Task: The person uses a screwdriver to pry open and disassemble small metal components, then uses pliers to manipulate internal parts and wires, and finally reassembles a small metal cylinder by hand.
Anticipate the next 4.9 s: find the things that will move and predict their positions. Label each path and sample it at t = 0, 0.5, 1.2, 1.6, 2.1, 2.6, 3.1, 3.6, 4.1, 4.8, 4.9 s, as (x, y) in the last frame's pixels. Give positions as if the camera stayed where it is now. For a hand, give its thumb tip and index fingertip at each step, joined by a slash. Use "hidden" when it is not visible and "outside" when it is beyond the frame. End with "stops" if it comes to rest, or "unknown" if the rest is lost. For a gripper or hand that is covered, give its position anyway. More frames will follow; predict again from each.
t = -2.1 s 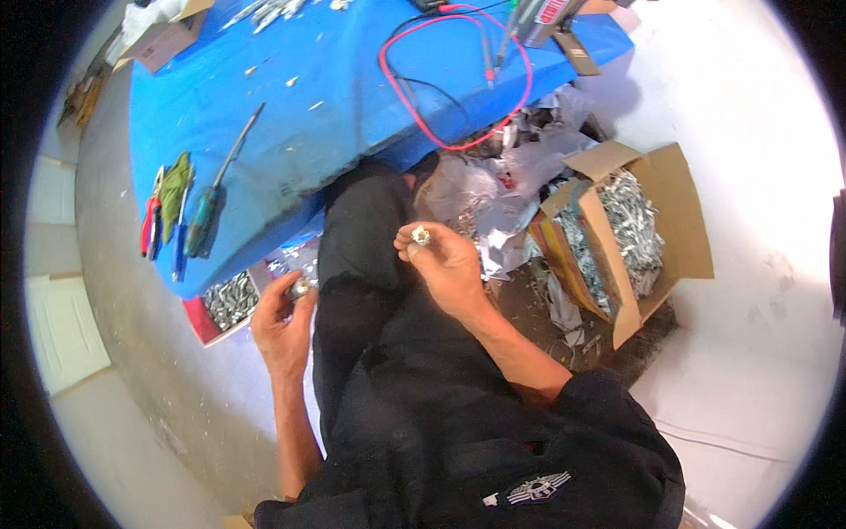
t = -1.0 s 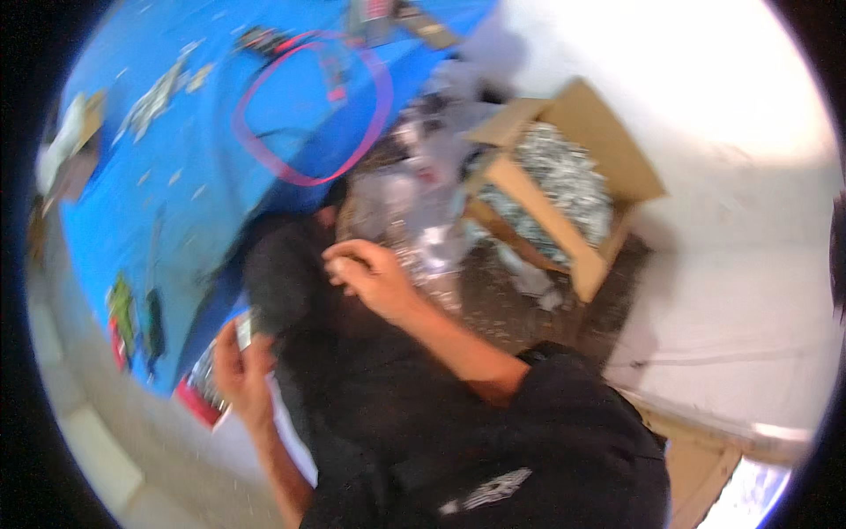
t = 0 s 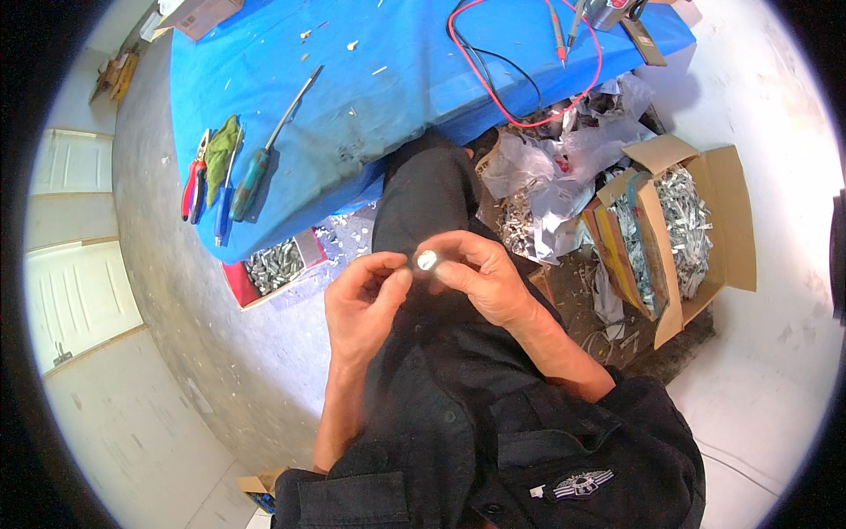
small metal cylinder: (426, 262) (425, 267) (420, 279) (426, 273) (420, 281) (416, 286) (405, 288) (426, 265) (416, 273) stops
left hand: (403, 273)/(400, 260) (417, 280)/(410, 261) (401, 276)/(399, 272) (411, 286)/(408, 272) (405, 283)/(403, 275) (401, 291)/(401, 283) (383, 288)/(384, 286) (304, 284)/(302, 279) (380, 289)/(375, 275) (391, 282)/(389, 271) (391, 283)/(392, 271)
right hand: (439, 269)/(422, 248) (443, 266)/(415, 256) (435, 274)/(412, 285) (437, 267)/(413, 280) (429, 279)/(410, 286) (421, 286)/(409, 292) (414, 295)/(402, 278) (424, 284)/(411, 256) (410, 292)/(404, 264) (412, 293)/(408, 272) (411, 292)/(407, 270)

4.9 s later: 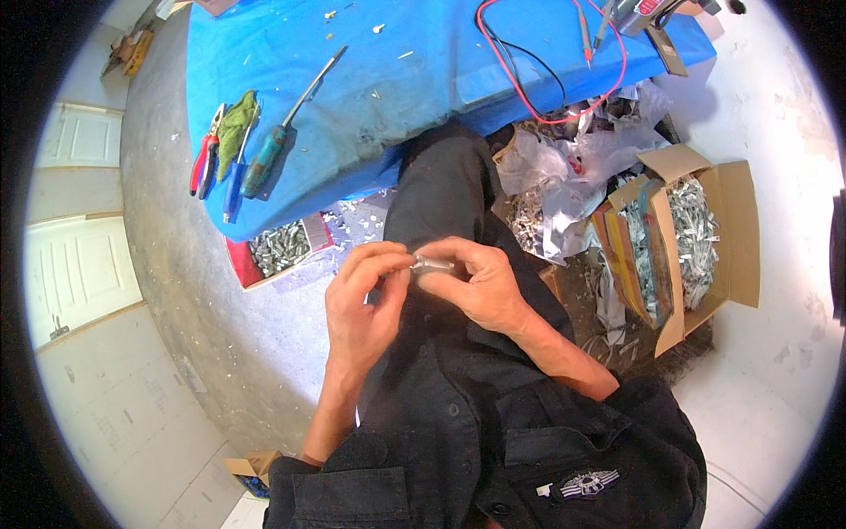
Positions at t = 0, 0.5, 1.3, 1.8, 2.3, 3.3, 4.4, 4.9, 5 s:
small metal cylinder: (432, 264) (434, 273) (434, 271) (432, 263) (420, 264) (426, 269) (485, 215) (557, 200) (555, 201)
left hand: (403, 270)/(405, 258) (407, 280)/(406, 271) (284, 268)/(284, 268) (332, 278)/(331, 270) (390, 275)/(384, 255) (398, 283)/(403, 258) (371, 271)/(370, 253) (379, 265)/(377, 253) (379, 265)/(377, 252)
right hand: (423, 281)/(420, 259) (423, 287)/(419, 264) (427, 284)/(427, 261) (425, 275)/(428, 254) (414, 282)/(413, 256) (419, 281)/(415, 256) (495, 202)/(481, 203) (570, 195)/(547, 190) (566, 196)/(542, 190)

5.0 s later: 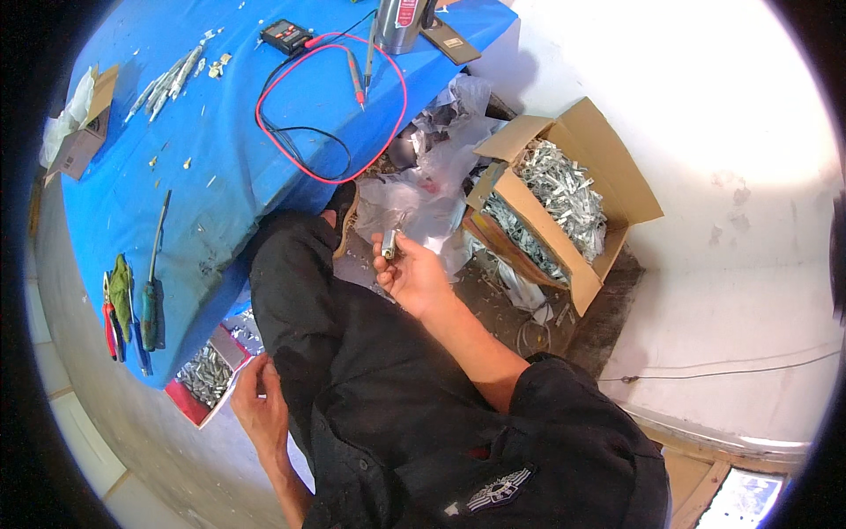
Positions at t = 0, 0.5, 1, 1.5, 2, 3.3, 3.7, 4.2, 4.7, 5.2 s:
small metal cylinder: (389, 243) (286, 339) hidden hidden hidden hidden hidden hidden hidden hidden
long silver metal component with pin: hidden hidden hidden (165, 82) (165, 82) (165, 82) (169, 108) (181, 153) (211, 328) (243, 353)
white plastic piece with metal bracket: hidden hidden hidden hidden hidden hidden hidden (170, 130) (189, 326) (220, 363)
left hand: (266, 368)/(261, 357) (304, 367)/(276, 345) (216, 410)/(228, 407) (236, 380)/(234, 374) (175, 322)/(156, 312) (171, 314)/(161, 302) (172, 312)/(161, 303) (163, 307)/(152, 294) (205, 347)/(175, 314) (227, 370)/(218, 353)
right hand: (396, 234)/(374, 239) (292, 347)/(286, 341) (277, 356)/(273, 346) (242, 287)/(237, 265) (202, 152)/(202, 140) (207, 70)/(194, 68) (194, 76)/(188, 71) (184, 150)/(183, 159) (224, 336)/(219, 324) (254, 369)/(239, 349)

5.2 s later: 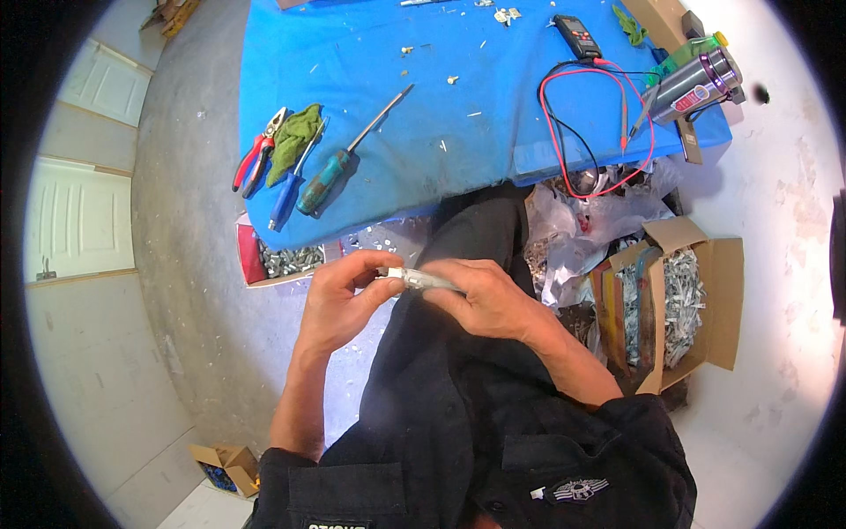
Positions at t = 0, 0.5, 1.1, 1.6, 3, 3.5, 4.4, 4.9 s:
long silver metal component with pin: (430, 280) (445, 307) (440, 305) (451, 306) (442, 295) (433, 294) (481, 279) (506, 276)
white plastic piece with metal bracket: (394, 274) (407, 299) (416, 300) (427, 303) (407, 286) (400, 286) (405, 302) (446, 338)
left hand: (398, 283)/(396, 263) (406, 306)/(407, 291) (404, 277)/(407, 286) (419, 319)/(425, 287) (409, 297)/(402, 276) (408, 293)/(404, 287) (405, 301)/(419, 302) (460, 340)/(461, 332)
right hand: (430, 299)/(424, 273) (446, 326)/(438, 306) (437, 321)/(438, 307) (456, 301)/(457, 322) (443, 288)/(435, 292) (428, 304)/(429, 299) (495, 237)/(475, 253) (524, 234)/(501, 248)

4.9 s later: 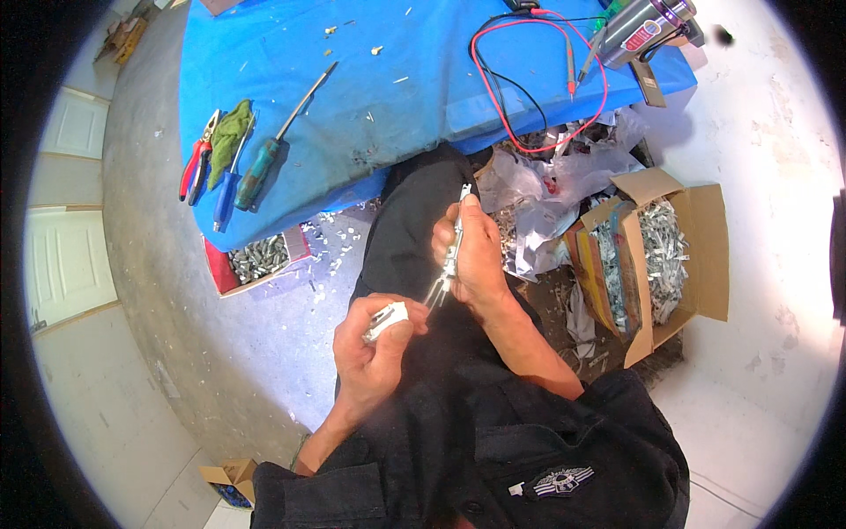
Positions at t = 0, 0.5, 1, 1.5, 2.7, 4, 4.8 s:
long silver metal component with pin: (455, 243) (399, 256) (355, 263) (374, 244) (395, 219) (373, 252) (383, 296)
white plastic piece with metal bracket: (390, 317) (327, 289) (297, 284) (322, 217) (357, 173) (293, 221) (294, 244)
red-handled pliers: (200, 156) (200, 156) (200, 156) (200, 154) (326, 292) (352, 288) (334, 291)
left hand: (405, 318)/(406, 309) (331, 290)/(328, 274) (231, 224)/(215, 212) (208, 182)/(192, 172) (337, 332)/(351, 298) (361, 312)/(343, 281) (343, 315)/(327, 296)
right hand: (470, 196)/(447, 215) (392, 244)/(392, 237) (344, 272)/(347, 253) (375, 228)/(369, 225) (405, 201)/(394, 196) (366, 267)/(368, 237) (393, 314)/(371, 287)

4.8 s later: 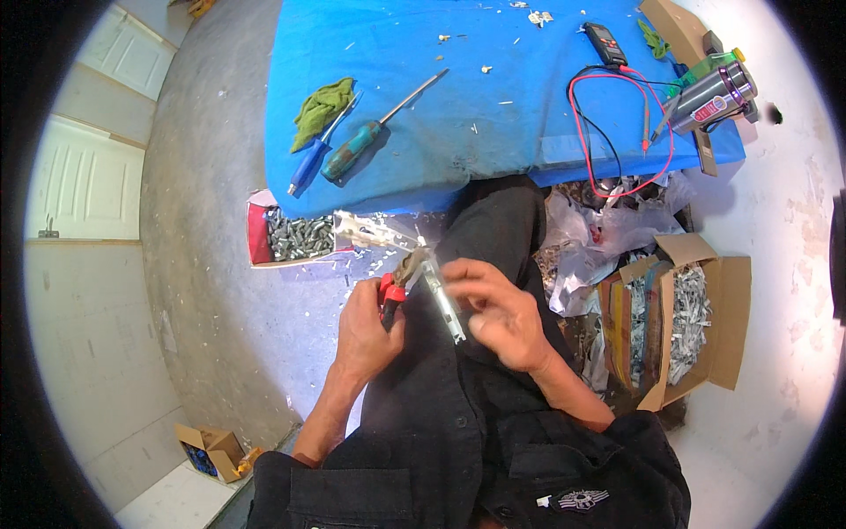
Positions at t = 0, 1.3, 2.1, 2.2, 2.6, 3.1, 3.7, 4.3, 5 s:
long silver metal component with pin: (443, 300) (438, 270) (430, 273) (429, 271) (437, 275) (439, 278) (482, 210) (463, 244) (466, 255)
white plastic piece with metal bracket: (366, 230) (414, 243) (375, 238) (373, 237) (368, 233) (377, 234) (323, 243) hidden hidden
red-handled pliers: (397, 284) (423, 337) (402, 312) (402, 308) (406, 314) (410, 316) (380, 305) (286, 273) (348, 312)
left hand: (398, 310)/(387, 288) (416, 372)/(442, 373) (412, 339)/(426, 335) (414, 334)/(427, 330) (418, 339)/(425, 333) (420, 341)/(427, 338) (394, 326)/(399, 319) (296, 272)/(301, 271) (357, 320)/(360, 321)
right hand: (466, 314)/(451, 285) (440, 272)/(437, 250) (431, 288)/(436, 269) (428, 288)/(438, 270) (428, 293)/(435, 289) (435, 290)/(437, 297) (471, 223)/(482, 218) (457, 255)/(456, 261) (465, 251)/(449, 246)

